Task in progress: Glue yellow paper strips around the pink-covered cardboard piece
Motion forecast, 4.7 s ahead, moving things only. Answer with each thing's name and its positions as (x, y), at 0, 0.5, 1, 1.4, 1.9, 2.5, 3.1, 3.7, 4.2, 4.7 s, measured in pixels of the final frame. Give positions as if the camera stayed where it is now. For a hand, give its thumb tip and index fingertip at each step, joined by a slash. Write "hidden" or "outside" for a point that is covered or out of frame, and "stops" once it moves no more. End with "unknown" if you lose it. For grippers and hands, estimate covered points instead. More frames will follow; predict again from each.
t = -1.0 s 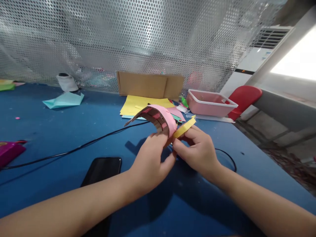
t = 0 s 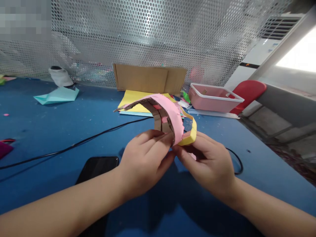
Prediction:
pink-covered cardboard piece: (165, 117) (164, 123) (166, 123) (166, 127) (166, 128) (161, 124) (151, 115) (148, 123) stops
yellow paper strip: (191, 137) (186, 136) (186, 137) (192, 132) (194, 130) (181, 131) (176, 124) (172, 136) (166, 139) (173, 141)
pink hot glue gun: (194, 157) (194, 157) (194, 157) (194, 157) (194, 157) (194, 157) (193, 156) (213, 154) (201, 159) (189, 164)
left hand: (172, 150)/(177, 141) (169, 150)/(166, 157) (170, 151)/(169, 157) (172, 153)/(167, 160) (173, 156)/(169, 160) (170, 150)/(161, 157) (157, 140)/(148, 147) (145, 148)/(148, 147) (141, 146)/(150, 133) (145, 147)/(151, 129)
right hand: (179, 145)/(174, 149) (178, 147)/(177, 156) (179, 148)/(179, 156) (182, 146)/(181, 152) (182, 147)/(185, 156) (180, 138)/(181, 142) (188, 148)/(184, 148) (206, 134)/(202, 135) unknown

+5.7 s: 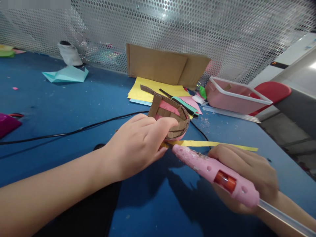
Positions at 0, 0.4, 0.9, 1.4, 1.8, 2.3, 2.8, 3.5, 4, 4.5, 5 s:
pink-covered cardboard piece: (171, 115) (170, 114) (167, 112) (161, 103) (162, 109) (169, 113) (172, 114) (172, 114) (171, 114) (171, 112) (167, 110)
yellow paper strip: (206, 144) (208, 144) (204, 141) (184, 122) (225, 119) (249, 138) (255, 137) (251, 137) (242, 134) (248, 136) (230, 128)
pink hot glue gun: (215, 173) (218, 176) (220, 176) (225, 171) (228, 166) (222, 169) (223, 170) (221, 167) (217, 169) (218, 173) (217, 169)
left hand: (165, 143)/(173, 128) (164, 144)/(173, 128) (165, 140)/(174, 133) (162, 129)/(166, 115) (163, 107)/(161, 99) (173, 117)/(173, 118) (175, 119)/(182, 118) (175, 120)/(181, 118) (174, 120)/(170, 117) (174, 120)/(172, 117) (177, 118)/(173, 116)
right hand: (208, 167)/(210, 170) (211, 170)/(215, 170) (215, 170)/(210, 158) unknown

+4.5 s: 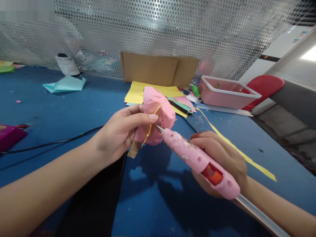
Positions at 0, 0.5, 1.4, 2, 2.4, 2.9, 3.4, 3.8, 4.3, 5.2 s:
pink-covered cardboard piece: (157, 114) (153, 112) (147, 109) (169, 121) (171, 123) (167, 119) (144, 99) (146, 105) (162, 120) (163, 123)
yellow paper strip: (214, 128) (201, 123) (190, 121) (201, 137) (215, 133) (216, 126) (182, 110) (181, 112) (188, 129) (199, 132)
pink hot glue gun: (199, 161) (199, 158) (174, 158) (182, 165) (182, 165) (182, 165) (188, 151) (207, 138) (210, 133) (210, 133)
left hand: (159, 120)/(158, 118) (161, 118)/(159, 117) (162, 125)/(153, 120) (172, 152)/(172, 148) (173, 151)/(173, 148) (169, 146)/(169, 142) (153, 120)/(147, 117) (153, 127)/(146, 126) (164, 150)/(161, 146) (164, 154)/(166, 153)
right hand: (191, 159)/(190, 151) (191, 157)/(190, 149) (190, 152)/(174, 142) (186, 149)/(180, 155) (185, 146)/(185, 159) (186, 147)/(181, 151) (201, 147)/(184, 145) (207, 132)/(192, 130) (184, 137)/(180, 143) (179, 145)/(184, 155)

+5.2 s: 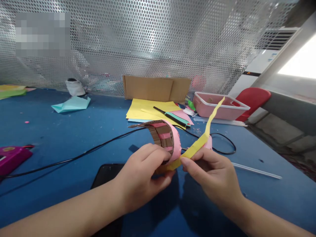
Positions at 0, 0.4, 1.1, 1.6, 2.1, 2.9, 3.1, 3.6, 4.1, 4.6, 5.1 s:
pink-covered cardboard piece: (165, 138) (166, 138) (159, 138) (154, 135) (156, 135) (163, 148) (167, 145) (177, 154) (178, 158) (179, 159) (181, 164)
yellow paper strip: (197, 145) (193, 146) (172, 125) (165, 118) (171, 121) (175, 133) (176, 131) (181, 131) (174, 135) (160, 101) (165, 109)
left hand: (168, 168)/(170, 167) (168, 168)/(172, 165) (168, 155)/(164, 150) (171, 157)/(163, 145) (170, 160)/(169, 139) (161, 176)/(173, 176) (154, 158)/(165, 168) (174, 142)/(188, 142) (174, 143)/(185, 146) (173, 146)/(178, 152) (174, 150)/(173, 153)
right hand: (181, 158)/(186, 168) (182, 158)/(187, 168) (172, 137)/(178, 146) (171, 136)/(177, 144) (173, 133)/(178, 141) (180, 149)/(184, 157) (180, 148)/(184, 155) (185, 148)/(187, 154) (189, 151)/(185, 154) (189, 155)/(187, 158) (190, 156)/(188, 158)

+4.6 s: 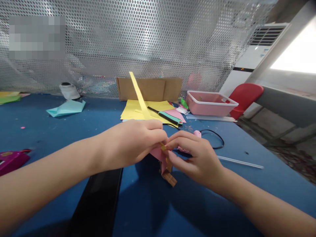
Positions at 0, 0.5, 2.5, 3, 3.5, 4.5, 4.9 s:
yellow paper strip: (143, 105) (148, 111) (150, 107) (148, 110) (144, 111) stops
pink hot glue gun: (188, 149) (188, 149) (230, 109) (242, 137) (216, 178) (207, 185) (208, 184)
left hand: (156, 144)/(161, 149) (157, 147)/(157, 150) (157, 142)/(155, 146) (152, 142)/(154, 146) (153, 141)/(155, 146) (157, 141)/(159, 148) (157, 142)/(158, 149)
right hand: (170, 151)/(167, 154) (170, 152)/(168, 154) (215, 120)/(218, 112) (209, 144)/(203, 132) (208, 168)/(199, 168) (201, 179)/(203, 178) (200, 177)/(204, 178)

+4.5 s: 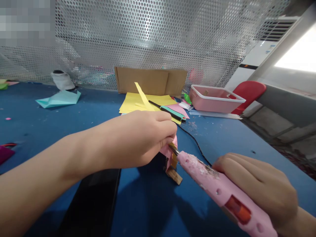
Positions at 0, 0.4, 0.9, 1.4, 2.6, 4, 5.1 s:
yellow paper strip: (146, 101) (145, 100) (146, 100) (147, 101) (150, 100) (151, 102) (153, 102)
pink hot glue gun: (225, 192) (226, 191) (228, 192) (231, 193) (231, 137) (208, 136) (226, 156)
right hand: (218, 186)/(220, 184) (217, 183)/(220, 183) (220, 181)/(225, 184) (221, 176)/(236, 190) (226, 153)/(215, 148) (212, 153)/(212, 153) (220, 156)/(218, 159)

